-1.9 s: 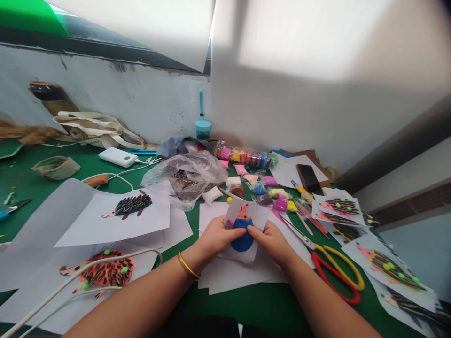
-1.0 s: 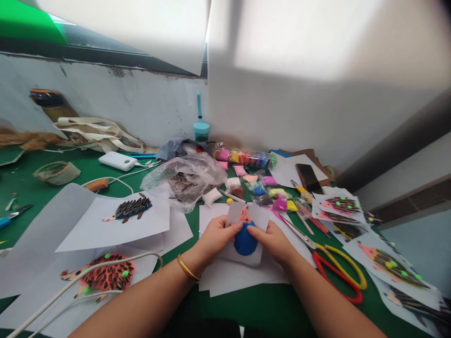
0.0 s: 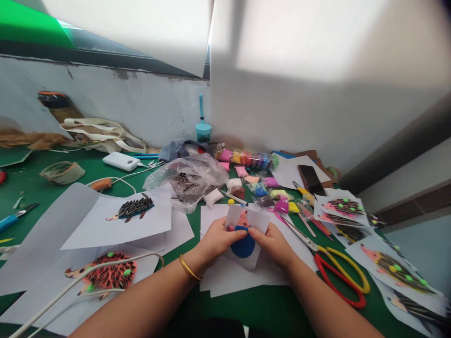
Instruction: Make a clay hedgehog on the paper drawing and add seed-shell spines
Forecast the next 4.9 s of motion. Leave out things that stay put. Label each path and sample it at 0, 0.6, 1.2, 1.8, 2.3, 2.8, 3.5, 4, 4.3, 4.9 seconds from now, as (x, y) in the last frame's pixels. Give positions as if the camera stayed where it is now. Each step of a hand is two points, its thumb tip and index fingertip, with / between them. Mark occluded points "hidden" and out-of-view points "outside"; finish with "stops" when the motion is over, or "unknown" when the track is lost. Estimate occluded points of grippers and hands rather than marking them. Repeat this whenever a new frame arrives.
white paper card with blue and pink clay hedgehog: (245, 238) (245, 239) (245, 231) (243, 233) (247, 236) (246, 235) (243, 223) (240, 212) (242, 214) (247, 208)
left hand: (250, 233)/(248, 220) (249, 231)/(248, 223) (250, 235)/(247, 223) (247, 231)/(246, 219) (249, 230)/(247, 225) (246, 225)/(244, 221) (247, 231)/(246, 222) (243, 222)/(243, 217) (237, 214)/(240, 214) (235, 212)/(238, 213)
right hand: (249, 227)/(241, 220) (248, 228)/(240, 220) (247, 229)/(240, 221) (247, 229)/(238, 224) (249, 227)/(242, 216) (250, 225)/(243, 219) (249, 226)/(243, 224) (248, 229)/(244, 223) (251, 226)/(247, 218) (259, 214)/(251, 206)

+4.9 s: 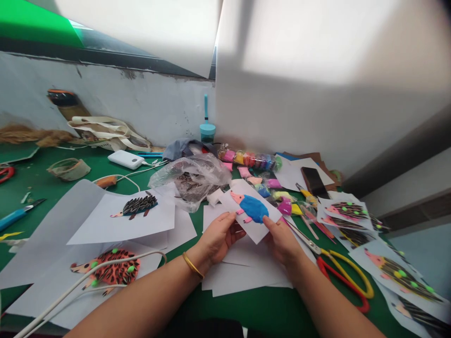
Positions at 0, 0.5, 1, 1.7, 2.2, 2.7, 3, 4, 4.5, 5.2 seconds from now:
white paper card with blue and pink clay hedgehog: (251, 208) (252, 211) (255, 212) (257, 212) (247, 215) (247, 217) (247, 218) (249, 220) (252, 219) (251, 231)
left hand: (238, 212)/(242, 213) (242, 216)/(243, 216) (248, 222)/(250, 221) (242, 216)/(240, 214) (248, 222)/(246, 220) (248, 224)/(245, 225) (250, 225)/(247, 225) (250, 224)/(248, 219) (236, 209)/(240, 205) (250, 227)/(240, 211)
right hand: (263, 215)/(254, 207) (260, 219)/(254, 207) (258, 222)/(254, 207) (260, 218)/(258, 206) (256, 222)/(250, 213) (255, 223)/(248, 216) (254, 226)/(247, 215) (255, 223)/(249, 215) (259, 219)/(254, 212) (257, 229)/(251, 222)

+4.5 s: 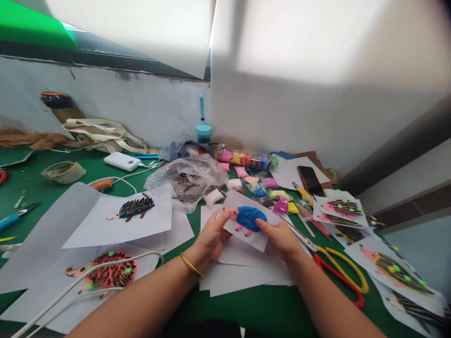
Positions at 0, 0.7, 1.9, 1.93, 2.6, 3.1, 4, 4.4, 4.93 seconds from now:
white paper card with blue and pink clay hedgehog: (249, 219) (248, 231) (249, 230) (248, 228) (245, 243) (245, 248) (242, 256) stops
left hand: (232, 209)/(237, 205) (247, 227)/(237, 211) (246, 226)/(237, 211) (245, 225)/(236, 210) (246, 228)/(242, 233) (247, 233)/(239, 235) stops
right hand: (256, 219)/(251, 212) (253, 228)/(248, 222) (257, 221)/(252, 220) (258, 220)/(253, 219) (253, 229)/(251, 233) (253, 230)/(251, 234) (247, 237)/(247, 242) (247, 235)/(249, 243) (247, 231)/(252, 242)

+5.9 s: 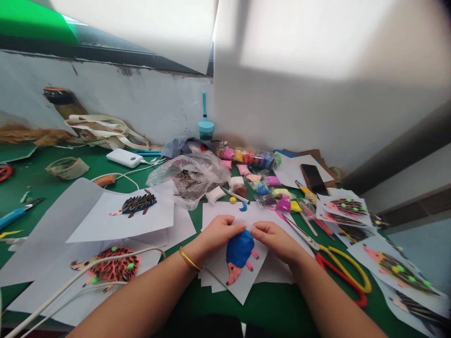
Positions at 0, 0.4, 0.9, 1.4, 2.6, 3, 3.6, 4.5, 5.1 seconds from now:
right hand: (247, 232)/(252, 241) (247, 235)/(251, 240) (249, 229)/(254, 239) (249, 228)/(257, 239) (247, 231)/(251, 240) (245, 233)/(249, 241) (245, 243)/(246, 242) (247, 233)/(248, 236) (245, 235)/(247, 239)

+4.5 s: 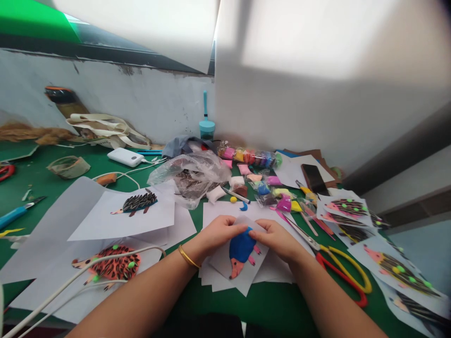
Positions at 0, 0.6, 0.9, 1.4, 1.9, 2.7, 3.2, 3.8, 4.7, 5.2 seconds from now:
white paper card with blue and pink clay hedgehog: (241, 251) (240, 251) (239, 254) (239, 248) (240, 246) (240, 248) (243, 244) (245, 239) (242, 242) (240, 240)
right hand: (248, 232)/(248, 235) (246, 235)/(248, 238) (246, 236)/(248, 240) (250, 225)/(254, 239) (251, 227)/(252, 237) (249, 227)/(251, 238) (252, 225)/(252, 233) (253, 224)/(254, 232) (251, 226)/(251, 234) (249, 233)/(249, 234)

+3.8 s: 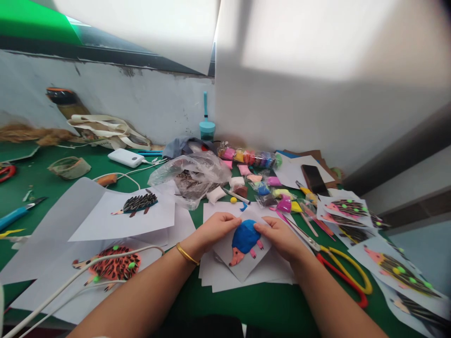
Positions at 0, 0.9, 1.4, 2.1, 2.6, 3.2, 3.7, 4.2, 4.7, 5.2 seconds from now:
white paper card with blue and pink clay hedgehog: (245, 239) (242, 243) (240, 241) (244, 252) (245, 249) (243, 250) stops
left hand: (246, 222)/(241, 230) (251, 232)/(244, 233) (248, 228)/(240, 230) (252, 237)/(242, 241) (250, 237)/(243, 239) (251, 238)/(241, 239) (250, 241)/(242, 240) (250, 240)/(243, 238) (250, 235)/(241, 235) (252, 236)/(242, 238)
right hand: (253, 225)/(254, 233) (251, 226)/(251, 234) (249, 233)/(249, 235) (251, 240)/(250, 242) (251, 241)/(246, 239) (248, 243)/(244, 240) (248, 239)/(246, 240) (250, 234)/(247, 241) (250, 237)/(248, 242) (249, 241)/(245, 244)

